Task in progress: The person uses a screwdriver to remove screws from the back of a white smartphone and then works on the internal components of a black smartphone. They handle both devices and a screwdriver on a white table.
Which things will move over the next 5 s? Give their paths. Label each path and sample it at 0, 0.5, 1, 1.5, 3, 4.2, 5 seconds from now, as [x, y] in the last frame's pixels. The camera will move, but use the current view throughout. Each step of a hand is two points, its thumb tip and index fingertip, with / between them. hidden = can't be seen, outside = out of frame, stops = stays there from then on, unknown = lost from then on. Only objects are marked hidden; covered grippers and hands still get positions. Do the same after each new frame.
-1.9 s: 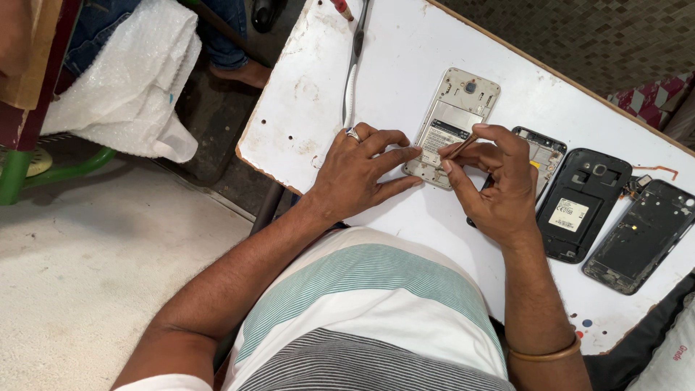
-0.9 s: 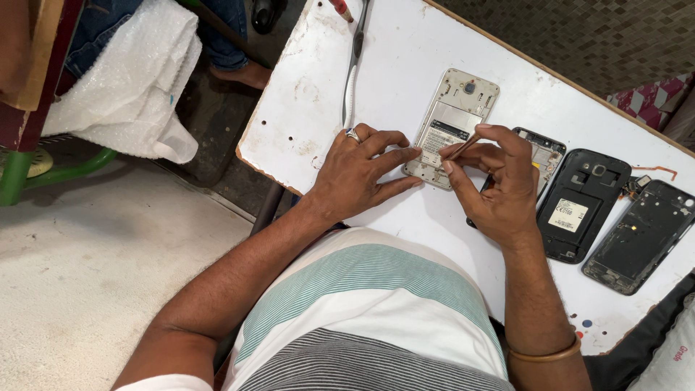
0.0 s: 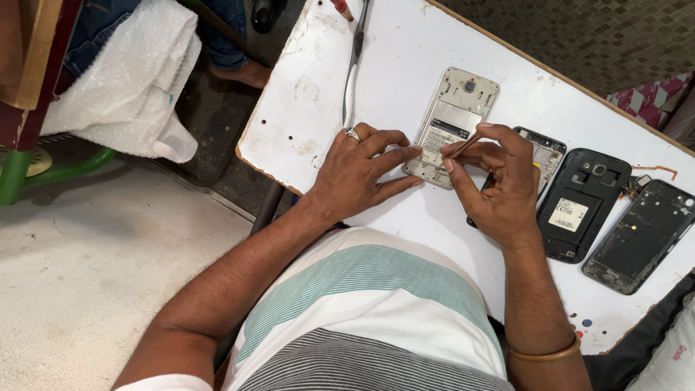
right hand: [449, 162]/[480, 124] [449, 162]/[479, 126] [448, 162]/[480, 124] [448, 162]/[478, 126] [449, 162]/[478, 128] [451, 165]/[481, 127] [456, 170]/[497, 132]

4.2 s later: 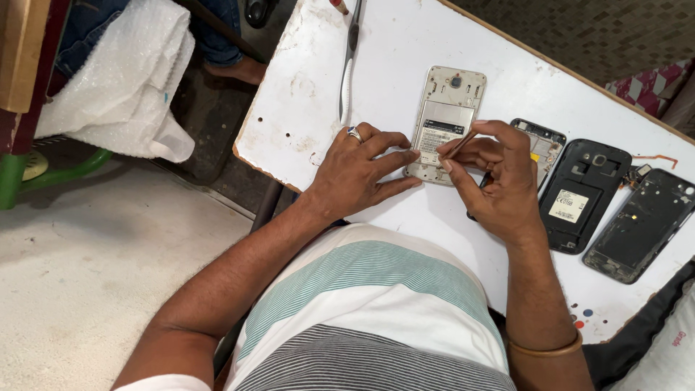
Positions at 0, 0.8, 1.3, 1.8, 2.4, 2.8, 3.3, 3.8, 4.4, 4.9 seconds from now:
copper precision screwdriver: [459, 146] [471, 147] [463, 153] [473, 148] stops
right hand: [448, 161]/[477, 122] [454, 166]/[493, 127] [450, 167]/[484, 134] [456, 165]/[494, 129] [452, 166]/[489, 131] [453, 163]/[490, 131] [453, 165]/[491, 130] [454, 165]/[492, 130] [452, 165]/[488, 132] [453, 163]/[495, 133]

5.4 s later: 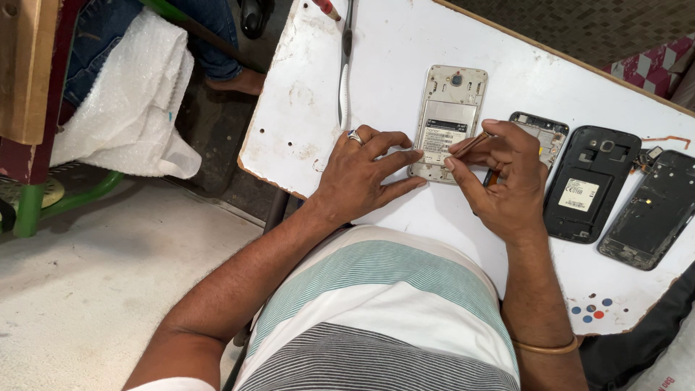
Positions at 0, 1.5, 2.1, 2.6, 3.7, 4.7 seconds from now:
copper precision screwdriver: [469, 146] [428, 160] [421, 162] [423, 163] [434, 243] [424, 178]
white smartphone with exposed back: [448, 125] [398, 137] [402, 139] [396, 141] [416, 234] [408, 173]
left hand: [420, 188]/[416, 157] [411, 185]/[413, 157] [412, 186]/[415, 156] [413, 188]/[415, 156] [420, 266]/[422, 242] [416, 203]/[416, 175]
right hand: [452, 160]/[488, 122] [421, 170]/[442, 138] [416, 173]/[432, 146] [412, 173]/[436, 147] [426, 252]/[444, 229] [419, 195]/[434, 161]

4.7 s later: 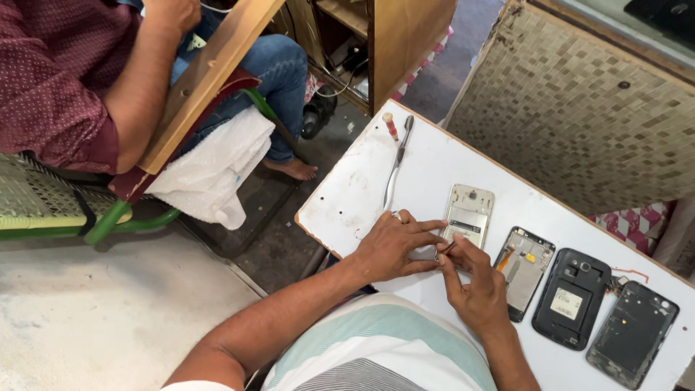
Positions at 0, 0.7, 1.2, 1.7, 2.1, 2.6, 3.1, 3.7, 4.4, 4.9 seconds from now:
copper precision screwdriver: [447, 248] [448, 246] [446, 237] [511, 272] [537, 280] [532, 273] [543, 275] [575, 293] [608, 318] [493, 269]
white smartphone with exposed back: [466, 225] [460, 221] [453, 217] [459, 226] [459, 226] [459, 226] [459, 226] [459, 226] [495, 241] [452, 235]
left hand: [436, 268]/[439, 246] [433, 267]/[440, 242] [435, 261]/[440, 234] [451, 242]/[449, 223] [462, 222]/[466, 188] [478, 296]/[474, 280] [483, 294]/[477, 276] [496, 286]/[489, 279] [463, 271]/[475, 229] [443, 295]/[456, 236]
right hand: [440, 261]/[458, 235] [438, 256]/[459, 234] [438, 252]/[457, 221] [494, 278]/[543, 256] [523, 283]/[576, 267] [511, 276]/[574, 267] [519, 278]/[587, 275] [549, 298]/[625, 303] [583, 324]/[664, 335] [476, 274]/[520, 261]

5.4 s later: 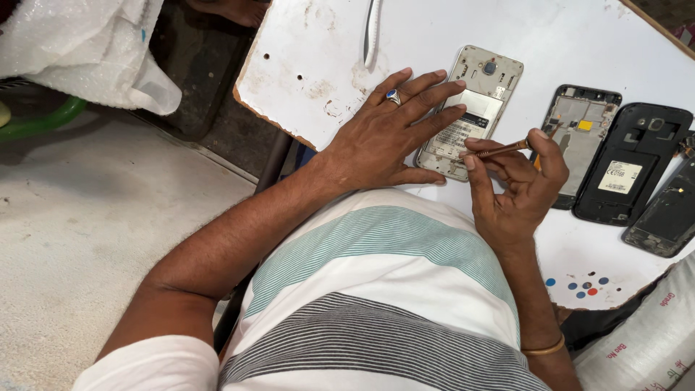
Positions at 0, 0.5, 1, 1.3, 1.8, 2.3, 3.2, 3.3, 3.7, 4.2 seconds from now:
copper precision screwdriver: [494, 151] [500, 152] [491, 152] [491, 154] [493, 157] [497, 157] [490, 160] [483, 162] [490, 156] [488, 152]
white smartphone with exposed back: [469, 114] [470, 116] [473, 118] [475, 118] [474, 119] [473, 119] [478, 120] stops
right hand: [471, 158]/[528, 135] [478, 156]/[534, 139] [474, 161]/[522, 135] [472, 159]/[518, 140] [472, 160]/[522, 143] [476, 160]/[525, 147] [469, 161]/[516, 148] [466, 162]/[505, 151] [468, 157]/[519, 145] [473, 161]/[520, 136]

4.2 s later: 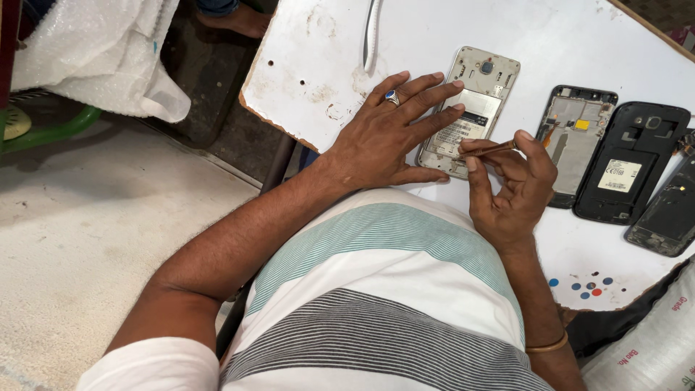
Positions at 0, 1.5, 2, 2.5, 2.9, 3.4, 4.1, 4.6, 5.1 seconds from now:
copper precision screwdriver: [486, 150] [496, 148] [497, 147] [505, 146] [498, 150] [499, 145] [492, 144] [501, 143] [499, 140]
right hand: [472, 159]/[516, 133] [475, 158]/[525, 133] [478, 155]/[528, 127] [486, 156]/[540, 132] [477, 156]/[528, 132] [474, 154]/[530, 129] [473, 158]/[530, 124] [478, 152]/[535, 131] [478, 151]/[536, 126]

